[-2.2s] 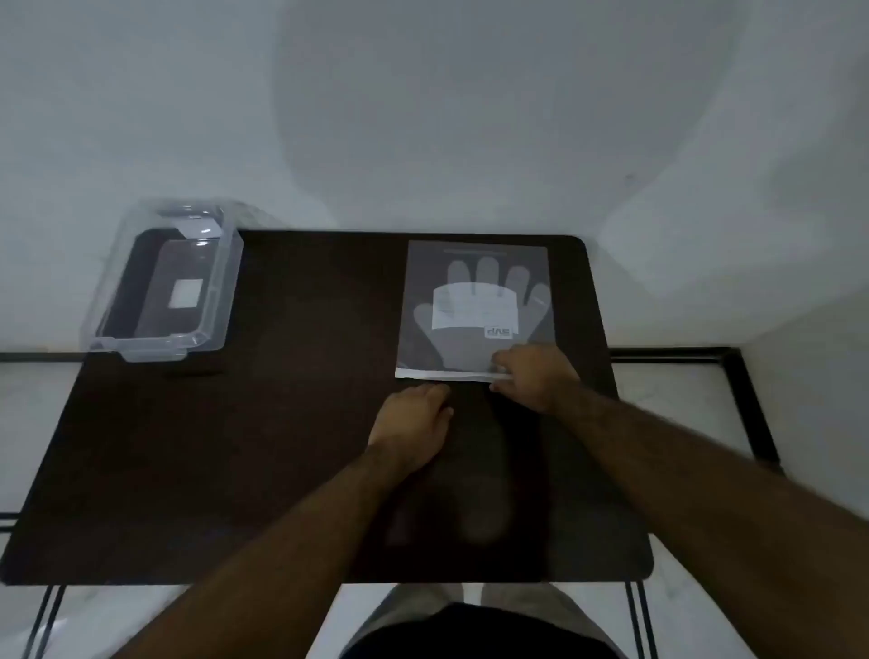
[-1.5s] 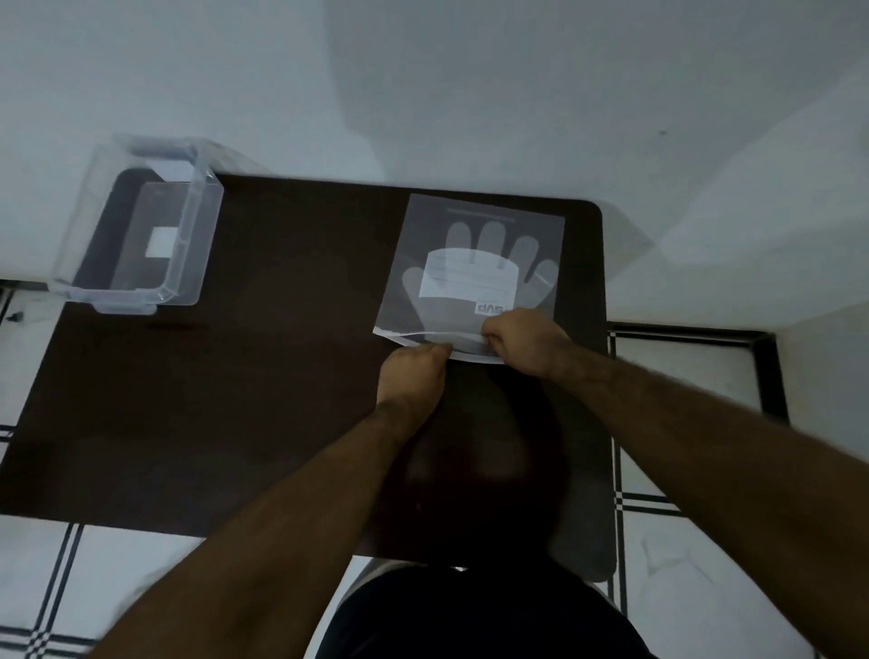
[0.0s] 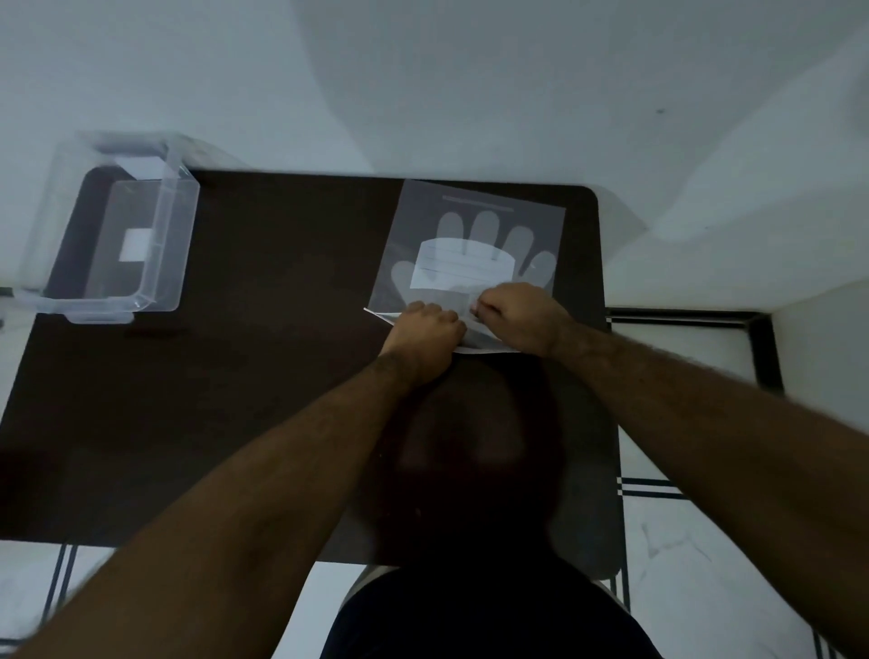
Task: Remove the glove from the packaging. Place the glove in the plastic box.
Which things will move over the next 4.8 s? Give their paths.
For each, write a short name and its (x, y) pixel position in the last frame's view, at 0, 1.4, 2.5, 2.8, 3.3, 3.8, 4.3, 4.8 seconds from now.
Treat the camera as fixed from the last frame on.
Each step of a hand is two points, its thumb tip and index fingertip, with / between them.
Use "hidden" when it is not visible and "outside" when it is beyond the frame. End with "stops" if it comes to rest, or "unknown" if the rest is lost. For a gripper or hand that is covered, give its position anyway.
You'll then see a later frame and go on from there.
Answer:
clear plastic glove: (464, 280) (453, 344) (442, 432) (446, 428) (443, 429) (444, 426) (443, 430) (455, 428)
left hand: (455, 336)/(457, 332) (441, 401)/(450, 390) (419, 514)/(426, 491) (418, 519)/(424, 503) (363, 516)/(371, 504) (339, 488)/(347, 480) (355, 489)/(365, 490) (369, 484)/(374, 482)
right hand: (475, 306)/(486, 323) (455, 272)/(459, 250) (438, 415)/(444, 404) (443, 483)/(451, 466) (423, 485)/(433, 471) (386, 482)/(395, 481) (381, 503)/(399, 496) (404, 477)/(404, 476)

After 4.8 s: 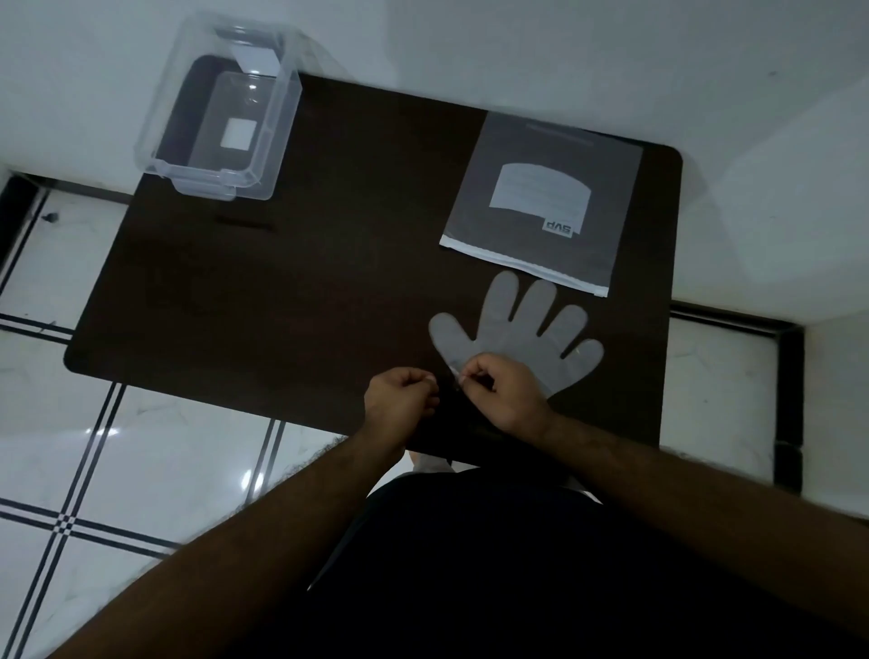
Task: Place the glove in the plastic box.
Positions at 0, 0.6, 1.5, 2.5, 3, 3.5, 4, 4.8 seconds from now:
clear plastic glove: (513, 351) (516, 355) (526, 349) (531, 250) (256, 150) (180, 23) outside (231, 121)
clear plastic glove: hidden hidden (487, 388) (502, 368) stops
left hand: (430, 384)/(435, 383) (465, 385)/(466, 378) (475, 371)/(479, 326) (457, 209)/(458, 200) (184, 79)/(185, 73) outside outside (200, 146)/(204, 142)
right hand: (464, 381)/(464, 381) (471, 378)/(471, 380) (521, 352)/(516, 353) (557, 203)/(558, 185) (275, 75)/(272, 60) outside (169, 2)/(177, 5) (239, 170)/(256, 164)

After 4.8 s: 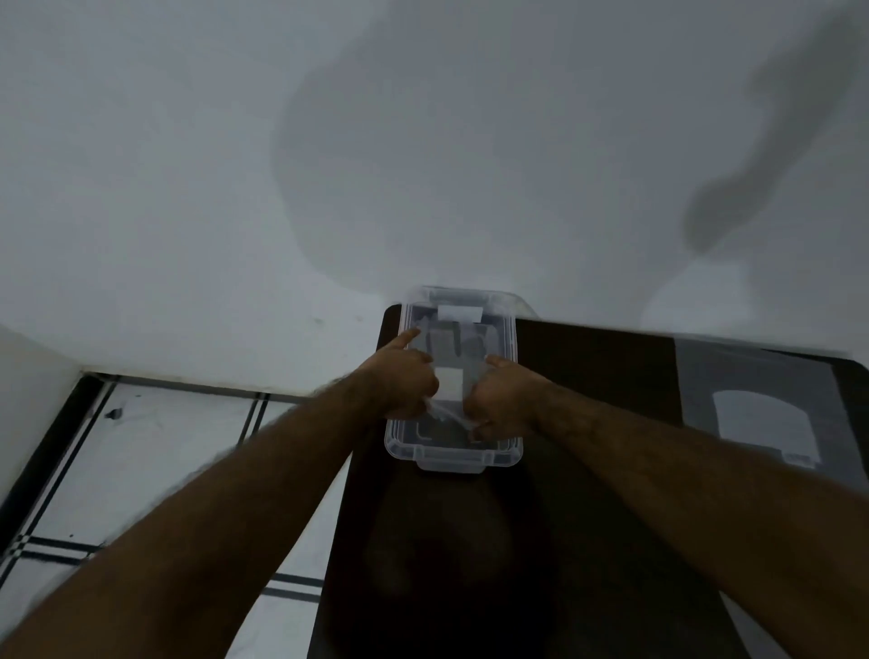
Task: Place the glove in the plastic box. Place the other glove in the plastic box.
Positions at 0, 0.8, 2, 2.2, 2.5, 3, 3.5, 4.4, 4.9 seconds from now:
clear plastic glove: (760, 636) (760, 636) (760, 636) (760, 636) (788, 613) outside outside (470, 370) (465, 251)
left hand: (424, 406)/(420, 397) (416, 416)/(410, 411) (514, 479)/(520, 459) (650, 602)/(641, 572) outside outside outside (415, 321)/(425, 321) (404, 267)/(414, 263)
right hand: (476, 433)/(483, 420) (473, 436)/(462, 417) (601, 492)/(582, 468) (753, 622)/(733, 592) outside outside outside (501, 329)/(493, 312) (509, 253)/(493, 227)

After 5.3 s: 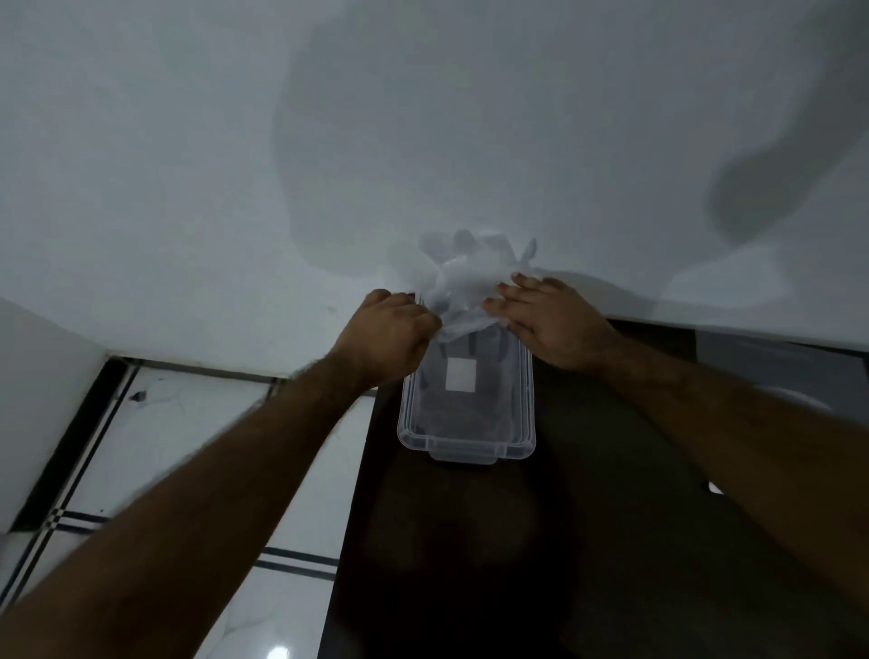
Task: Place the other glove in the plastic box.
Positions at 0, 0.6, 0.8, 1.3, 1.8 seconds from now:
clear plastic glove: (464, 281) (469, 355) (466, 372) stops
left hand: (418, 337)/(420, 339) (427, 388)/(431, 379) (428, 395)/(432, 387) (443, 414)/(433, 405) (445, 372)/(428, 367)
right hand: (506, 319)/(488, 300) (499, 395)/(485, 369) (493, 421)/(485, 395) (494, 428)/(478, 417) (479, 397)/(469, 387)

